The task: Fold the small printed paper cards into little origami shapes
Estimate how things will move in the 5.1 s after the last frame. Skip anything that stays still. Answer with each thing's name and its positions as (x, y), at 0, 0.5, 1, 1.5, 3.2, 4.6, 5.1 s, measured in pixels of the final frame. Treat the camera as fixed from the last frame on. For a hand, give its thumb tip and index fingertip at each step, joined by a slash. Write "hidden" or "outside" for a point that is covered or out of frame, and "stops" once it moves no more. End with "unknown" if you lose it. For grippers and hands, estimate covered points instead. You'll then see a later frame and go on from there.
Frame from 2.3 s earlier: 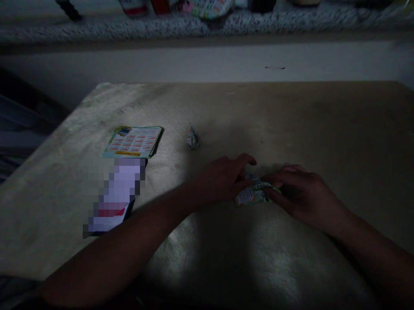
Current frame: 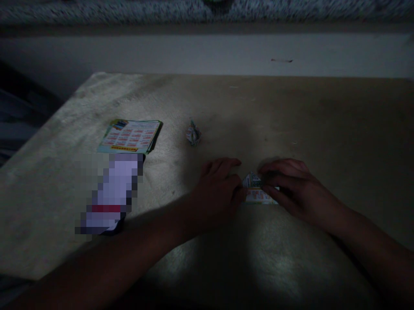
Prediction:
partly folded printed paper card: (257, 189) (255, 190) (254, 190) (255, 189) (254, 191) (257, 192) (255, 199)
left hand: (245, 192)/(240, 191) (245, 188)/(238, 189) (244, 188)/(236, 189) (254, 192)/(239, 184) (231, 191)/(225, 189) (260, 200)/(262, 196) (259, 206)/(261, 202)

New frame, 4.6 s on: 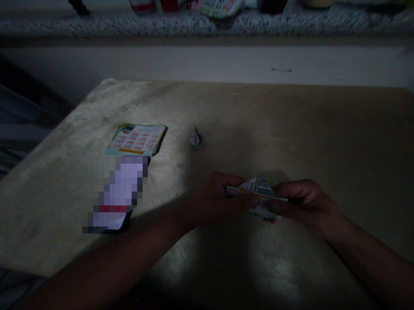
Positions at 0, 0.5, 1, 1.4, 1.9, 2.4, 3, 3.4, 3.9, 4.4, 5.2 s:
partly folded printed paper card: (257, 195) (255, 201) (254, 200) (255, 202) (257, 210) (264, 221) (266, 227) (255, 190) (255, 185) (258, 197) (251, 202)
left hand: (260, 202)/(262, 199) (259, 208)/(261, 204) (258, 209)/(259, 205) (259, 214)/(259, 210) (261, 219)/(259, 217) (268, 230)/(252, 233) (267, 233)/(252, 232) (259, 194)/(258, 186) (246, 190)/(241, 191) (242, 196)/(240, 198) (238, 213)/(230, 214)
right hand: (268, 207)/(272, 216) (272, 222)/(269, 231) (268, 209)/(264, 209) (268, 208)/(267, 212) (267, 209)/(268, 212) (265, 205)/(267, 213) (275, 209)/(270, 210) (278, 192)/(273, 190) (271, 203)/(271, 188) (278, 212)/(273, 208) (272, 216)/(266, 217)

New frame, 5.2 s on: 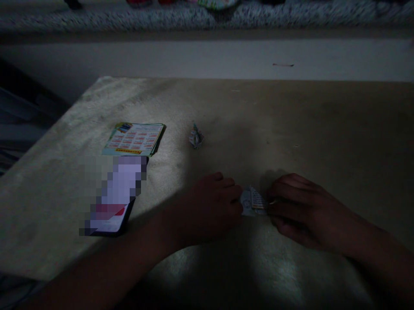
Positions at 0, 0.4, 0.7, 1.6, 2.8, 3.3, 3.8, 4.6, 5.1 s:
left hand: (240, 214)/(231, 215) (240, 210)/(235, 207) (239, 204)/(236, 202) (239, 199)/(233, 197) (241, 201)/(255, 202) (242, 205)/(255, 202) (243, 205)/(254, 201) (244, 205)/(248, 203) (226, 202)/(228, 202)
right hand: (274, 217)/(268, 218) (270, 215)/(264, 210) (269, 208)/(262, 206) (265, 204)/(266, 207) (256, 205)/(264, 203) (261, 203)/(267, 205) (277, 204)/(280, 200) (264, 203)/(266, 205) (266, 205)/(271, 206)

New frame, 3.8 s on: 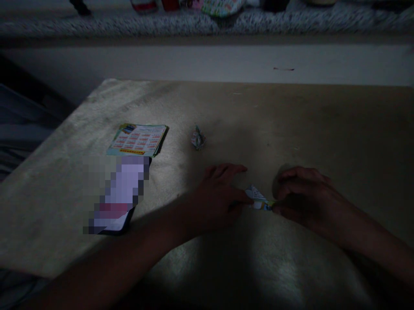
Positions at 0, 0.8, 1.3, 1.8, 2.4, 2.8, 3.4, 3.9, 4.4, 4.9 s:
partly folded printed paper card: (256, 198) (254, 198) (250, 198) (251, 199) (251, 199) (252, 200) (253, 193) (248, 193) (245, 199) (246, 199)
left hand: (244, 206)/(254, 202) (245, 205)/(248, 204) (227, 202)/(229, 202) (226, 203)/(233, 197) (227, 206)/(237, 196) (236, 208)/(244, 191) (257, 205)/(251, 208) (256, 207)/(251, 206) (259, 214)/(248, 217) (263, 220)/(255, 224)
right hand: (278, 205)/(281, 201) (265, 204)/(266, 206) (267, 206)/(272, 207) (277, 206)/(275, 200) (279, 206)/(271, 198) (268, 205)/(265, 200) (264, 203)/(265, 202) (266, 202)/(273, 215) (264, 210)/(275, 226) (264, 211)/(270, 224)

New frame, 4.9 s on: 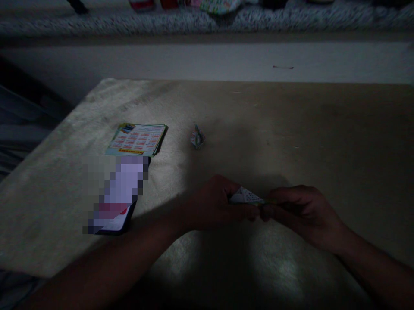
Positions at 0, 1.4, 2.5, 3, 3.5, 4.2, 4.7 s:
partly folded printed paper card: (246, 198) (259, 192) (266, 195) (265, 201) (261, 195) (256, 190) (250, 192)
left hand: (263, 219)/(255, 223) (264, 212)/(259, 199) (258, 202)/(258, 194) (256, 198)/(254, 197) (248, 189)/(248, 193) (242, 186)/(249, 182) (234, 202)/(241, 195)
right hand: (265, 210)/(270, 223) (271, 200)/(276, 204) (266, 199)/(265, 197) (269, 197)/(270, 200) (274, 199)/(271, 197) (275, 207)/(268, 208) (267, 212)/(253, 204)

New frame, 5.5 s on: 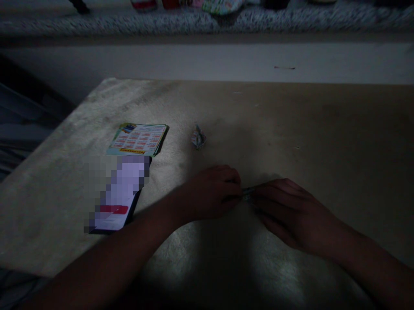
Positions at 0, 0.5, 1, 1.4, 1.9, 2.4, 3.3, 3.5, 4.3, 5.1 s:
partly folded printed paper card: (248, 194) (249, 190) (250, 188) (254, 185) (253, 185) (254, 185) (261, 192) (260, 196) (257, 216) (257, 213)
left hand: (240, 198)/(241, 200) (241, 197)/(244, 195) (241, 197)/(244, 195) (243, 196)/(242, 192) (237, 193)/(238, 191) (243, 198)/(240, 192) (253, 206)/(246, 197) (256, 207)/(244, 200) (270, 211)/(272, 216) (269, 211)/(268, 219)
right hand: (261, 215)/(249, 206) (259, 214)/(248, 210) (258, 214)/(248, 208) (257, 215)/(245, 205) (256, 214)/(245, 206) (256, 215)/(242, 207) (276, 187)/(277, 172) (272, 189)/(271, 185) (273, 205)/(270, 213) (271, 211)/(270, 221)

